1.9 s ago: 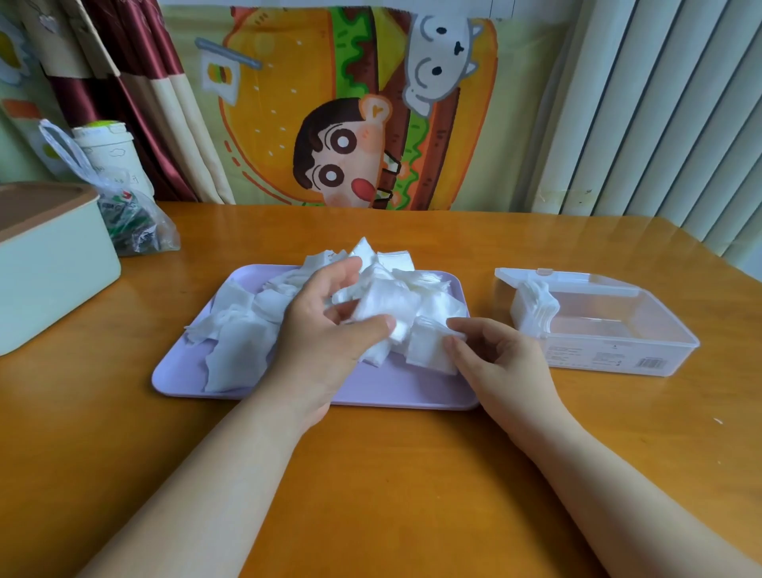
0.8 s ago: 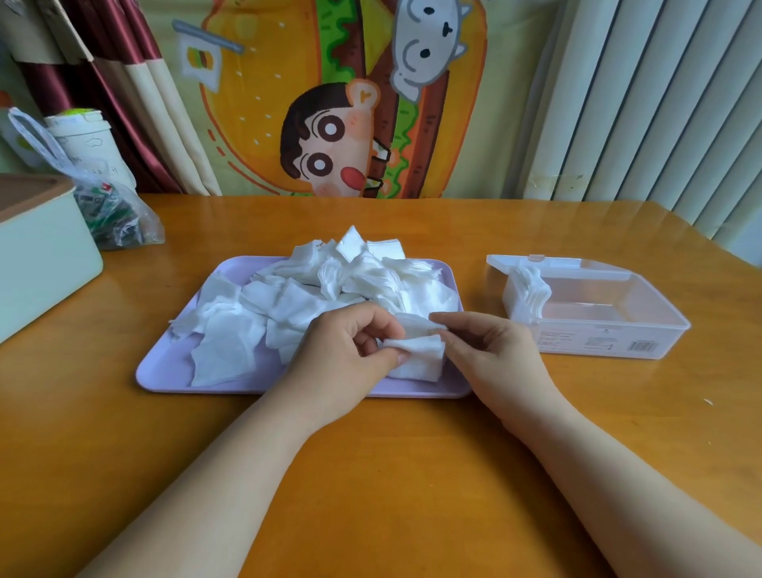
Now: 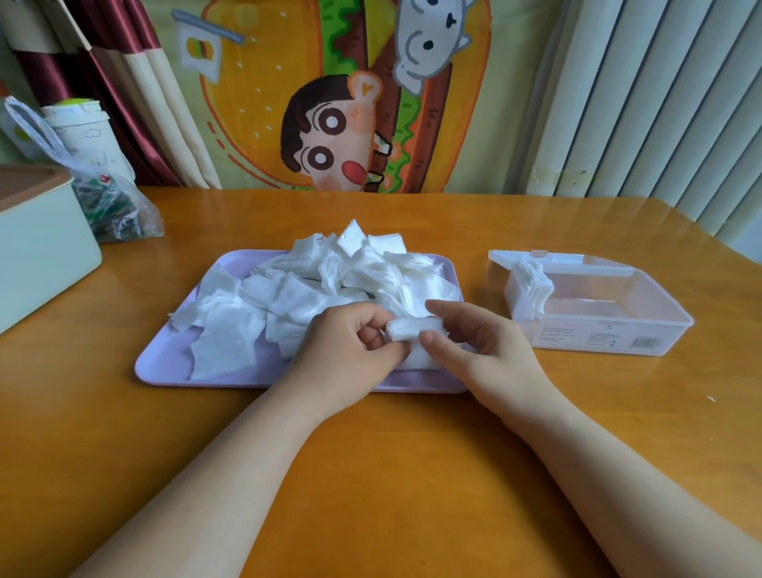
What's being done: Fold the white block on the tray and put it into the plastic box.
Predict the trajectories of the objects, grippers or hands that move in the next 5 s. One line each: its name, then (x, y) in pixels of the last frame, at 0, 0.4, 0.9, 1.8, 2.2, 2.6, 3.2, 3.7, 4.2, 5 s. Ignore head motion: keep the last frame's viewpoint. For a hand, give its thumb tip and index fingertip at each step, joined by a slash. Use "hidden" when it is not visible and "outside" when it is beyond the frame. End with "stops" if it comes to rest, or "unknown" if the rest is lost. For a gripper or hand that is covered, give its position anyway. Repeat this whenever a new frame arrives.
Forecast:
stack of white cotton pads: (416, 333) (413, 338) (437, 320) (427, 317) (433, 317) (431, 314) (422, 328) (411, 339) (409, 339) (401, 333)
white cotton pad: hidden hidden (347, 314) (368, 307) (368, 303) (375, 315) (400, 346) (403, 346) hidden hidden
left hand: (407, 345)/(402, 341) (409, 334)/(405, 334) (346, 324)/(337, 298) (365, 314)/(357, 318) (377, 310)/(379, 316) (387, 324)/(379, 321) (396, 344)/(397, 333) (398, 340)/(397, 335) (402, 333)/(395, 330) (396, 342)/(396, 330)
right hand: (426, 333)/(424, 307) (424, 325)/(422, 315) (430, 334)/(439, 317) (424, 321)/(431, 314) (429, 315)/(439, 312) (428, 318)/(434, 298) (425, 334)/(410, 321) (421, 334)/(408, 324) (425, 328)/(412, 320) (423, 327)/(426, 299)

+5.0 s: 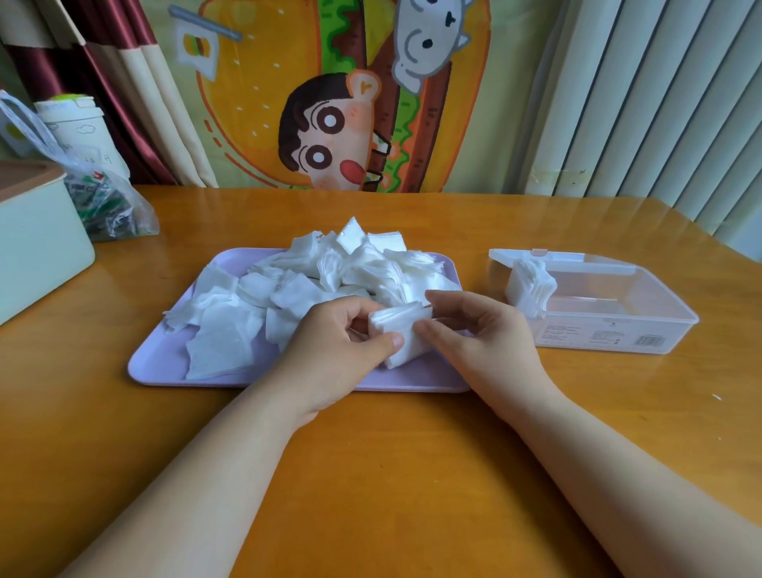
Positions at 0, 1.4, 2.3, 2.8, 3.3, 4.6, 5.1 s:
stack of white cotton pads: (402, 331) (422, 322) (425, 317) (426, 314) (428, 314) (423, 304) (416, 303)
small wad of white cotton pads: hidden (344, 310) (349, 259) (363, 302) (348, 288) (403, 317) hidden
left hand: (398, 340)/(397, 328) (333, 317)/(329, 292) (332, 264)/(336, 262) (361, 297)/(371, 285) (351, 285)/(362, 272) (400, 320)/(392, 301) (411, 316)/(406, 286)
right hand: (425, 325)/(427, 296) (423, 334)/(429, 324) (433, 320)/(423, 302) (437, 312)/(431, 292) (433, 306)/(427, 292) (433, 302)/(417, 291) (429, 312)/(420, 279)

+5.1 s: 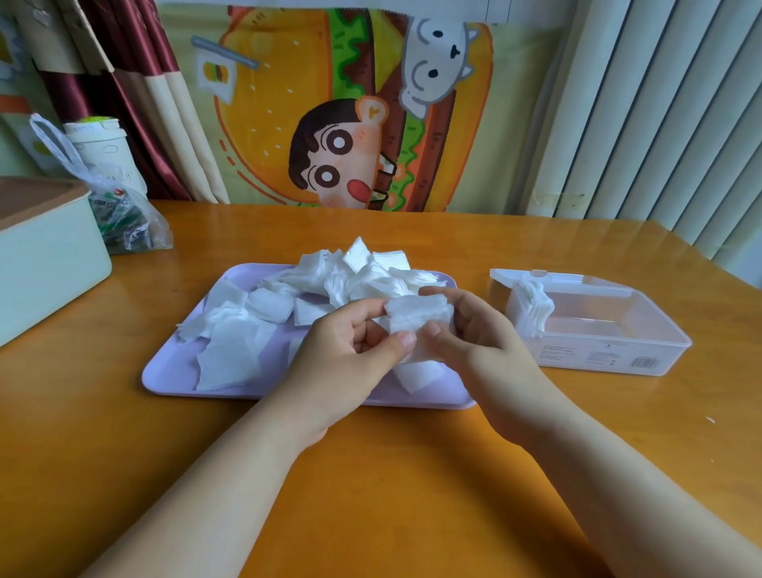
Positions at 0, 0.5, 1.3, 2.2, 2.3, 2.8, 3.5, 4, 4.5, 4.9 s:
stack of white cotton pads: (418, 322) (456, 306) (436, 320) (412, 332) (412, 331) (421, 335) (429, 338) (435, 330) (431, 320) (429, 323)
white cotton pad: (418, 375) (417, 363) (417, 332) hidden hidden hidden hidden hidden hidden hidden
white cotton pad: hidden hidden hidden hidden hidden (353, 324) (371, 325) (377, 305) (414, 342) (412, 343)
left hand: (413, 335)/(408, 305) (417, 356)/(401, 339) (412, 331)/(406, 318) (397, 335)/(372, 322) (394, 331)/(381, 308) (349, 332)/(344, 327) (370, 329)/(355, 329) (369, 311)/(370, 295) (407, 336)/(399, 321) (407, 330)/(402, 317)
right hand: (430, 330)/(422, 298) (465, 318)/(458, 288) (428, 331)/(429, 304) (415, 343)/(418, 320) (425, 337)/(416, 316) (427, 342)/(428, 320) (431, 346)/(430, 327) (441, 332)/(437, 322) (430, 331)/(426, 309) (430, 339)/(418, 311)

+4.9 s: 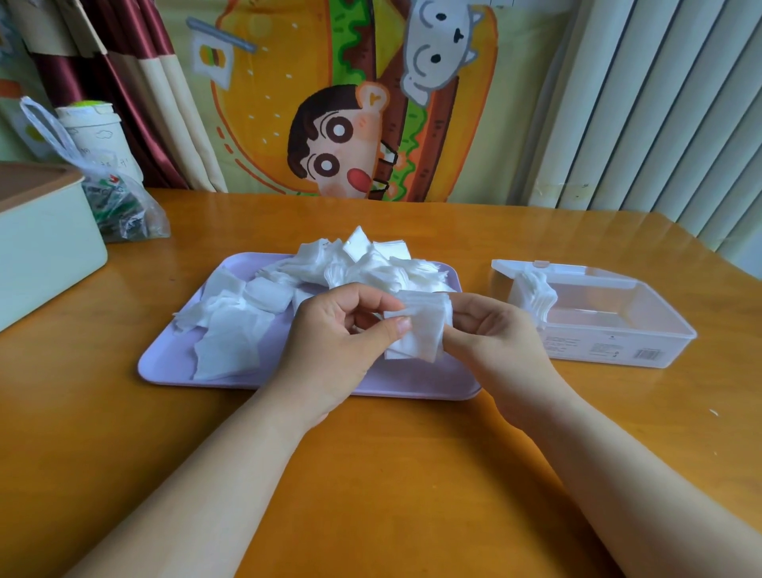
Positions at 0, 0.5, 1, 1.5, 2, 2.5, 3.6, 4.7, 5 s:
stack of white cotton pads: (430, 312) (425, 313) (445, 303) (424, 311) (419, 330) (401, 338) (577, 243) (560, 302) (561, 301)
white cotton pad: (413, 333) (404, 322) (406, 311) (410, 323) hidden hidden hidden hidden hidden
left hand: (408, 320)/(403, 307) (397, 309)/(392, 298) (391, 307)/(383, 292) (397, 314)/(388, 303) (421, 361)/(413, 329) (410, 360)/(407, 332) (523, 249)/(524, 235) (541, 313)/(539, 286) (487, 335)/(492, 320)
right hand: (432, 329)/(420, 300) (426, 337)/(415, 300) (439, 319)/(434, 291) (428, 326)/(422, 296) (425, 353)/(425, 322) (433, 367)/(405, 309) (584, 236)/(590, 249) (594, 278)/(585, 279) (533, 246)/(520, 252)

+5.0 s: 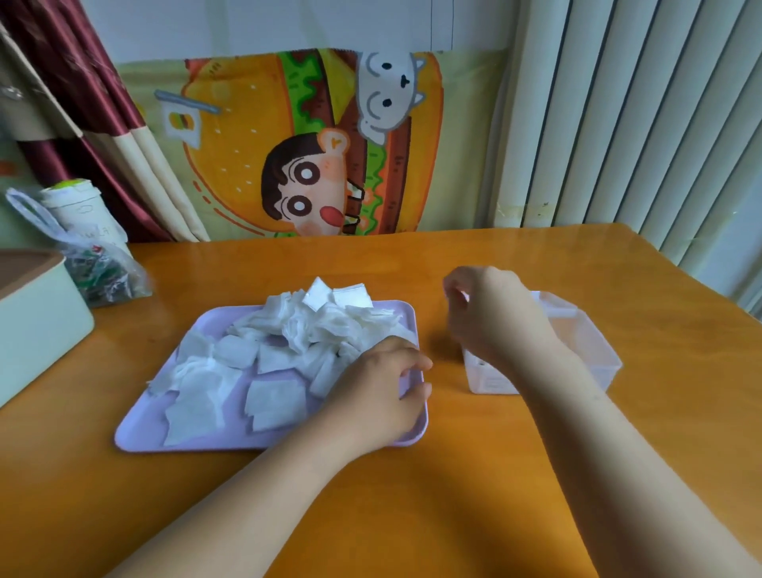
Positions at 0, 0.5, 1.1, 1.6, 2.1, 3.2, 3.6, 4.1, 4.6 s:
small stack of white cotton pads: hidden (391, 359) (360, 364) (369, 336) (355, 363) (413, 318) (380, 338) (380, 352) (424, 342)
white cotton pad: hidden (338, 377) (337, 386) (322, 370) (330, 362) hidden hidden hidden hidden
white cotton pad: hidden hidden hidden hidden hidden (361, 342) (368, 352) (375, 362) hidden
left hand: (426, 380)/(432, 364) (343, 371)/(333, 363) (340, 383)/(321, 380) (323, 367)/(326, 360) (339, 364)/(332, 325) (356, 344)/(349, 342) (358, 353)/(356, 351) (366, 359)/(364, 359) (371, 379)/(374, 355)
right hand: (461, 295)/(452, 300) (384, 367)/(382, 355) (357, 367)/(365, 367) (381, 334)/(389, 343) (353, 352)/(354, 330) (423, 314)/(423, 313) (383, 338)/(367, 335) (394, 354)/(370, 344) (430, 350)/(425, 339)

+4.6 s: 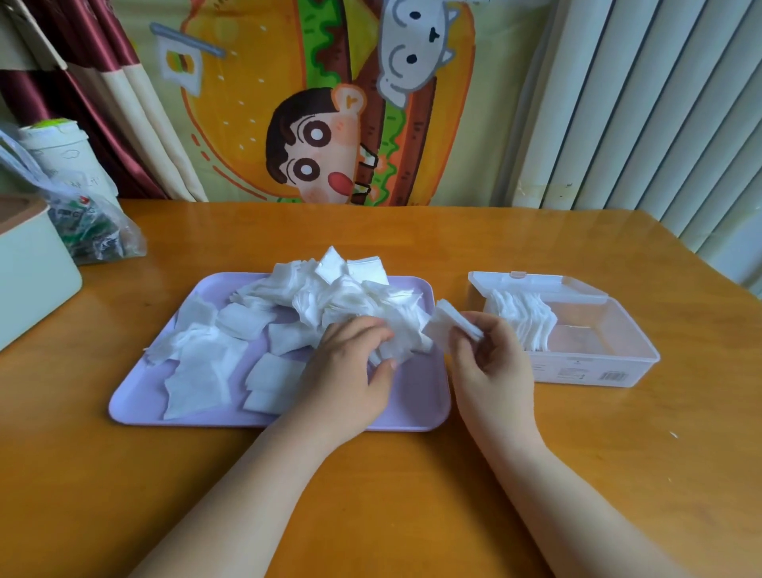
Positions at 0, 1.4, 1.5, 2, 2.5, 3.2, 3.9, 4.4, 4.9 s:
small stack of white cotton pads: (454, 324) (435, 332) (434, 334) (410, 353) (408, 345) (418, 335) (426, 339) (406, 344) (405, 345)
small wad of white cotton pads: (396, 341) (383, 328) (395, 337) (404, 359) hidden hidden hidden hidden hidden
white cotton pad: hidden (389, 381) (389, 381) (389, 381) (389, 381) (389, 373) (368, 362) (392, 372) (391, 375)
left hand: (390, 360)/(394, 335) (374, 328)/(374, 311) (387, 336)/(386, 320) (393, 355)/(393, 339) (397, 358)/(403, 347) (395, 368)/(374, 355) (385, 361)/(384, 351) (388, 364)/(387, 349) (392, 365)/(385, 346)
right hand: (459, 333)/(456, 321) (444, 336)/(441, 326) (432, 338)/(429, 328) (424, 344)/(404, 335) (427, 358)/(411, 328) (434, 348)/(428, 309) (431, 346)/(436, 320) (418, 362)/(415, 336) (419, 356)/(414, 336)

